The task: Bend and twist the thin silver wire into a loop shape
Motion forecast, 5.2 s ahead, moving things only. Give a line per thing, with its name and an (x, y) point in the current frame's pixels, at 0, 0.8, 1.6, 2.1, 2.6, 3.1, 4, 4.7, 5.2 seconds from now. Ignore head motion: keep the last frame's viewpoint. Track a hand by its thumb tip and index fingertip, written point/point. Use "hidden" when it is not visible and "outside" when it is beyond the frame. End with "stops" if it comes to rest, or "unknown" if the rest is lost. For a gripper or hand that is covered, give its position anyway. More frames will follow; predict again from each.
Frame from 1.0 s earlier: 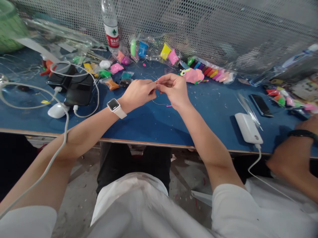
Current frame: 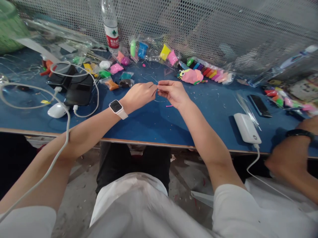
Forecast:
left hand: (153, 91)/(153, 94) (153, 91)/(155, 92) (152, 91)/(154, 93) (154, 87)/(155, 90) (156, 85)/(156, 88) (155, 90)/(156, 92) (155, 93)/(155, 96) (155, 92)/(155, 96) (153, 88)/(153, 91)
right hand: (156, 87)/(159, 83) (154, 84)/(158, 82) (154, 90)/(155, 81) (155, 84)/(162, 76) (160, 78)/(167, 78) (153, 84)/(161, 83) (155, 94)/(158, 82) (160, 78)/(162, 83) (154, 89)/(156, 85)

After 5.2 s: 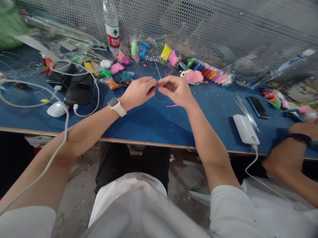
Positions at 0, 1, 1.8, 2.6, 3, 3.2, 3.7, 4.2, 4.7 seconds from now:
left hand: (153, 89)/(154, 92) (156, 86)/(155, 91) (157, 88)/(155, 94) (157, 88)/(158, 92) (157, 82)/(157, 88) (157, 77)/(155, 85) (158, 74)/(154, 80) (156, 73)/(152, 80) (159, 78)/(152, 79)
right hand: (155, 90)/(157, 85) (159, 82)/(160, 83) (157, 86)/(156, 83) (163, 77)/(161, 71) (163, 80)/(159, 81) (158, 86)/(157, 87) (161, 81)/(157, 81) (159, 81)/(157, 82) (158, 82)/(157, 84)

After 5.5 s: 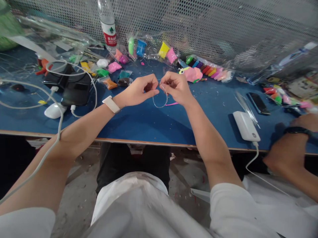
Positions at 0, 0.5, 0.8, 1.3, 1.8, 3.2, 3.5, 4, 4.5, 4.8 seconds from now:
thin silver wire: (160, 93) (158, 88) (157, 87) (157, 87) (155, 89) (154, 85) stops
left hand: (159, 92)/(152, 91) (159, 82)/(156, 89) (157, 81)/(156, 85) (159, 81)/(155, 88) (156, 86)/(153, 91) (148, 86)/(152, 88) (150, 85)/(152, 87) (150, 86)/(153, 87) (152, 85)/(152, 87) (154, 83)/(152, 86)
right hand: (159, 86)/(160, 86) (161, 81)/(161, 83) (161, 80)/(161, 82) (160, 85)/(158, 85) (157, 88)/(155, 90) (156, 86)/(153, 90) (158, 84)/(153, 86) (157, 84)/(152, 85) (157, 85)/(152, 86) (157, 83)/(153, 83)

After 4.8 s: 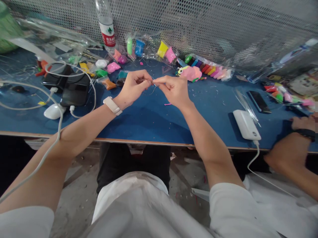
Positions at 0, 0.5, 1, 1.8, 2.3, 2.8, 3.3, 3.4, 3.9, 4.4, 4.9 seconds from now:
thin silver wire: (153, 83) (154, 83) (155, 87) (157, 87) (156, 85) (156, 84) (155, 85) (155, 86) (154, 88) (155, 89) (157, 92)
left hand: (153, 83)/(150, 85) (155, 81)/(151, 85) (155, 87)/(153, 88) (156, 86)/(153, 88) (155, 86)/(153, 89) (155, 82)/(152, 86) (155, 84)/(152, 84) (155, 84)/(152, 85) (155, 83)/(151, 87) (155, 83)/(153, 88) (157, 90)/(154, 93)
right hand: (155, 83)/(151, 83) (155, 81)/(154, 83) (159, 86)/(159, 93) (157, 82)/(158, 88) (158, 81)/(159, 89) (157, 80)/(159, 89) (156, 83)/(159, 89) (155, 83)/(158, 89) (156, 83)/(157, 88) (156, 82)/(158, 88) (155, 89)/(160, 95)

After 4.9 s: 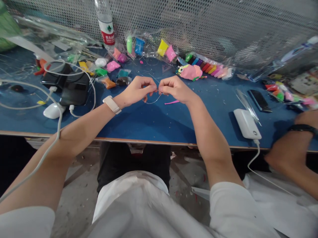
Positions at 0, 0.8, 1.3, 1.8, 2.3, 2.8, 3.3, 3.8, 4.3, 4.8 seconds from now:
thin silver wire: (158, 91) (154, 86) (152, 87) (150, 90) (154, 82) (154, 83) (153, 83) (154, 83) (154, 89) (151, 88)
left hand: (157, 88)/(154, 92) (152, 84)/(151, 87) (151, 93)/(149, 92) (152, 99)/(149, 98) (158, 98)/(150, 98) (158, 100)/(152, 98) (159, 99)/(151, 96) (155, 86)/(150, 88) (154, 87)/(151, 92) (153, 86)/(149, 94)
right hand: (155, 88)/(160, 95) (157, 84)/(157, 87) (153, 90)/(153, 92) (151, 91)/(150, 93) (151, 91)/(154, 87) (153, 94)/(154, 90) (151, 92)/(154, 89) (151, 86)/(153, 85) (155, 86)/(151, 88) (153, 89)/(151, 87)

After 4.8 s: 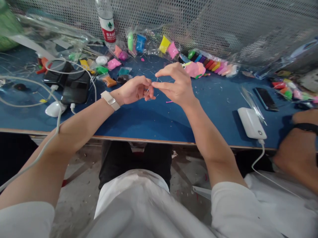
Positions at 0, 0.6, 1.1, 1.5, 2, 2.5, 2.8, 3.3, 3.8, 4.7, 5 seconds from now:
thin silver wire: (152, 86) (152, 85) (152, 85) (151, 84) (151, 79) (154, 74) (155, 75) (158, 75) (158, 78) (154, 76) (153, 78)
left hand: (154, 84)/(150, 92) (154, 74)/(149, 83) (152, 79)/(148, 85) (150, 82)/(148, 87) (151, 80)/(143, 85) (156, 71)/(151, 82) (153, 75)/(151, 82) (151, 84)/(149, 89) (156, 87)/(150, 93) (156, 73)/(150, 82) (156, 75)/(150, 82)
right hand: (154, 87)/(152, 85) (152, 85)/(151, 82) (152, 86)/(151, 84) (151, 86)/(148, 83) (153, 83)/(149, 84) (157, 74)/(156, 76) (159, 71)/(158, 76) (160, 68)/(155, 74) (159, 73)/(158, 76) (151, 81)/(154, 77) (148, 82)/(153, 82)

